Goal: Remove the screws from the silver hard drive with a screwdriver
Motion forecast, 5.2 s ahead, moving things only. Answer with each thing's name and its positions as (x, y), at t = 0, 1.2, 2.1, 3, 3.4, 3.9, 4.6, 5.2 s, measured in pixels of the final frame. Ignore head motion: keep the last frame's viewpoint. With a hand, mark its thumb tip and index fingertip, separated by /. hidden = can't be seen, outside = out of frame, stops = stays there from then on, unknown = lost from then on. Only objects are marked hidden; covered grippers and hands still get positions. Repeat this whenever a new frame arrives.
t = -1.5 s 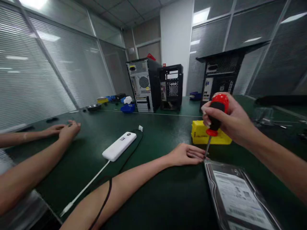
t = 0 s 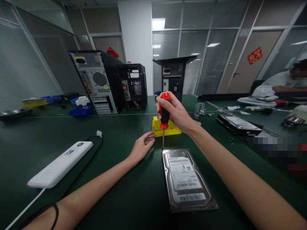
red and black screwdriver: (165, 118) (163, 115) (165, 115) (165, 115) (165, 114) (166, 115) (167, 115) (169, 111)
left hand: (155, 140)/(155, 133) (163, 150)/(165, 151) (162, 149)/(166, 150) stops
right hand: (159, 100)/(159, 101) (159, 104)/(156, 101) (162, 106)/(157, 101) (162, 106)/(158, 100) (162, 105)/(159, 99) (164, 104)/(157, 98) (167, 102)/(156, 92) (170, 98)/(159, 87)

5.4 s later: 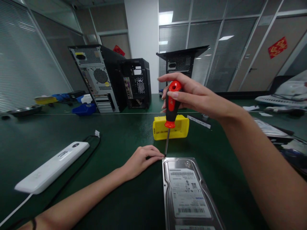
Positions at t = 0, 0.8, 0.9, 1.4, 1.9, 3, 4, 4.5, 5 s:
red and black screwdriver: (171, 113) (168, 117) (168, 117) (169, 116) (168, 116) (169, 116) (167, 117) (166, 117) (164, 117)
right hand: (172, 95)/(158, 81) (165, 99)/(153, 87) (165, 99)/(153, 88) (167, 99)/(153, 87) (166, 98)/(154, 87) (165, 99)/(153, 89) (164, 100)/(152, 89) (163, 99)/(152, 90) (157, 105)/(151, 92)

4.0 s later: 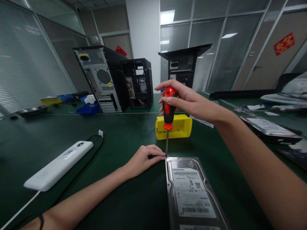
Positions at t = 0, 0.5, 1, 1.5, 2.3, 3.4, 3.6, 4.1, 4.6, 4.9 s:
red and black screwdriver: (169, 117) (168, 117) (166, 117) (166, 119) (167, 120) (165, 120) (164, 120) (164, 122) (163, 121) (167, 122)
right hand: (166, 100)/(155, 90) (165, 100)/(154, 91) (160, 106)/(153, 93) (164, 93)/(156, 99) (164, 91)/(156, 102) (157, 99)/(154, 101) (154, 102)/(153, 101) (151, 106)/(152, 101) (158, 92)/(147, 99) (154, 97)/(155, 98)

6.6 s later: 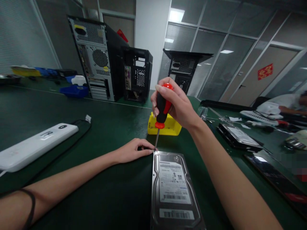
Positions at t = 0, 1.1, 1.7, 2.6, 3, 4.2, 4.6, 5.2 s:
red and black screwdriver: (162, 114) (169, 115) (170, 115) (169, 114) (172, 114) (166, 114) (171, 115) (175, 115)
right hand: (159, 89)/(160, 90) (163, 91)/(166, 92) (163, 98)/(163, 95) (172, 84)/(162, 91) (168, 87)/(169, 91) (169, 84)/(155, 86) (165, 92)/(164, 92) (172, 84)/(167, 92)

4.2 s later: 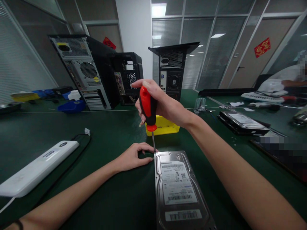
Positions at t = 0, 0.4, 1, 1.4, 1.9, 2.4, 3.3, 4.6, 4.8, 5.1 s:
red and black screwdriver: (150, 116) (155, 117) (159, 116) (159, 116) (159, 115) (159, 117) (159, 115) (160, 106) (159, 105) (157, 105)
silver hard drive: (177, 183) (177, 183) (177, 183) (177, 183) (177, 183) (177, 183) (178, 184) (177, 165) stops
left hand: (153, 160)/(158, 154) (153, 156)/(159, 154) (153, 156)/(159, 154) (154, 155)/(159, 154) (153, 156)/(159, 154) (154, 155)/(159, 154) (154, 174)/(154, 131) (177, 206)/(155, 135) (178, 202)/(155, 134) (161, 149)/(148, 129)
right hand: (145, 86)/(134, 89) (141, 94)/(144, 94) (147, 85)/(147, 93) (146, 90)/(150, 95) (156, 84)/(147, 96) (149, 91)/(151, 101) (144, 99)/(149, 96) (148, 91)/(152, 91) (146, 90)/(152, 91) (145, 88)/(149, 91)

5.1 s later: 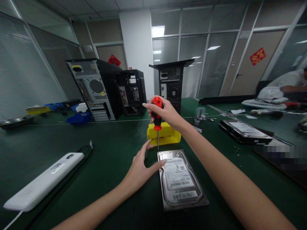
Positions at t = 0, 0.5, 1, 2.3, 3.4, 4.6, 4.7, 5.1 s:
left hand: (162, 160)/(150, 141) (160, 153)/(160, 151) (160, 154)/(159, 152) (159, 154)/(159, 152) (156, 156)/(159, 152) (156, 153)/(159, 152) stops
right hand: (146, 106)/(149, 107) (149, 107)/(153, 105) (155, 98)/(154, 102) (157, 101)/(154, 98) (159, 97)/(156, 103) (149, 107)/(153, 102) (150, 106)/(155, 101) (151, 107)/(154, 105)

